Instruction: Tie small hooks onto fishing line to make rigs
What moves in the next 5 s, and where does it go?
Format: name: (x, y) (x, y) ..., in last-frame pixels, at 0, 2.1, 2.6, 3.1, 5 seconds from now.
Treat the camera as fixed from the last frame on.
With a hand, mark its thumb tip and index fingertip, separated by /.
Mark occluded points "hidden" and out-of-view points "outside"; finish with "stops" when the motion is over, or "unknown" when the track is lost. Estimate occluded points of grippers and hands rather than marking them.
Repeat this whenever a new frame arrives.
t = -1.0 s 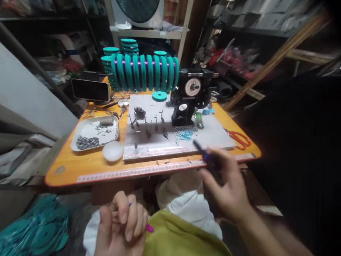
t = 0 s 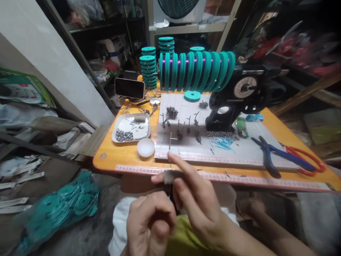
red-handled scissors: (299, 157) (299, 157) (297, 146) (284, 186) (319, 131)
thin fishing line rig: (170, 188) hidden hidden (177, 187) (177, 186)
right hand: (178, 182)/(167, 152) (253, 152)/(237, 140) (306, 151)/(310, 142) (281, 180)/(282, 159) (305, 133)/(303, 125)

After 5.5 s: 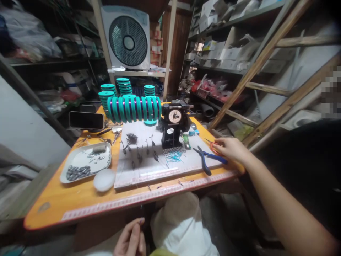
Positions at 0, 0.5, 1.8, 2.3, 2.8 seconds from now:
thin fishing line rig: hidden hidden (135, 212) (143, 221) (148, 222)
right hand: (213, 143)/(213, 144) (179, 150)/(172, 146) (131, 234)/(130, 254) outside (189, 166)/(186, 169)

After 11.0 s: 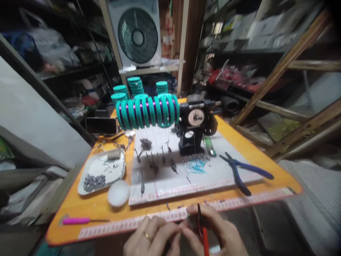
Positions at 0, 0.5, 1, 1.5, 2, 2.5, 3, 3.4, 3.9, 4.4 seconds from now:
red-handled scissors: (204, 233) (212, 255) outside (210, 251) (202, 237) (204, 233) (202, 233) (196, 239) (200, 233) (202, 229)
thin fishing line rig: (180, 224) (180, 216) (181, 209) (183, 210) (184, 209) (185, 209) (184, 208) (176, 211) stops

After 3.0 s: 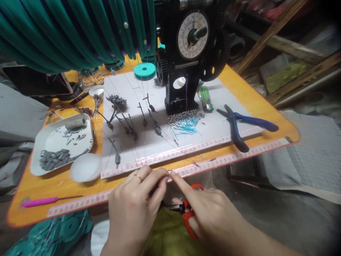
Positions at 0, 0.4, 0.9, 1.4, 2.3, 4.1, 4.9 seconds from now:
red-handled scissors: (188, 209) (182, 208) (185, 201) (186, 197) (185, 200) (280, 169) (253, 105)
thin fishing line rig: (169, 174) (159, 179) (158, 179) (161, 178) (160, 178) (147, 248) outside
left hand: (162, 178)/(166, 175) (152, 184)/(157, 178) (148, 185)/(156, 182) (153, 184)/(157, 181) (153, 182)/(156, 182) (139, 251)/outside outside
right hand: (184, 198)/(173, 174) (187, 200)/(174, 175) (185, 205)/(170, 176) (181, 207)/(170, 177) (195, 206)/(170, 178) (262, 172)/(266, 149) (256, 93)/(249, 89)

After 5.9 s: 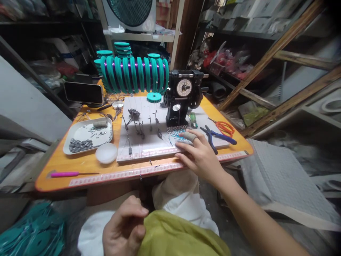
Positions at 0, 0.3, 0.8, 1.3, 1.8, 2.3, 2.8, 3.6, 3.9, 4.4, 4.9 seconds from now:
thin fishing line rig: (147, 206) (152, 203) (166, 191) (152, 197) (151, 199) stops
left hand: (143, 226)/(144, 216) (150, 217)/(150, 211) (166, 195)/(167, 195) (152, 198)/(154, 203) (152, 200)/(151, 201) (151, 202)/(153, 202) (149, 203)/(152, 205) stops
right hand: (178, 153)/(175, 144) (189, 151)/(183, 150) (177, 191)/(169, 191) (157, 198)/(154, 196) (154, 196)/(151, 196) (158, 193)/(157, 197) (155, 193)/(152, 199) (153, 194)/(152, 201) stops

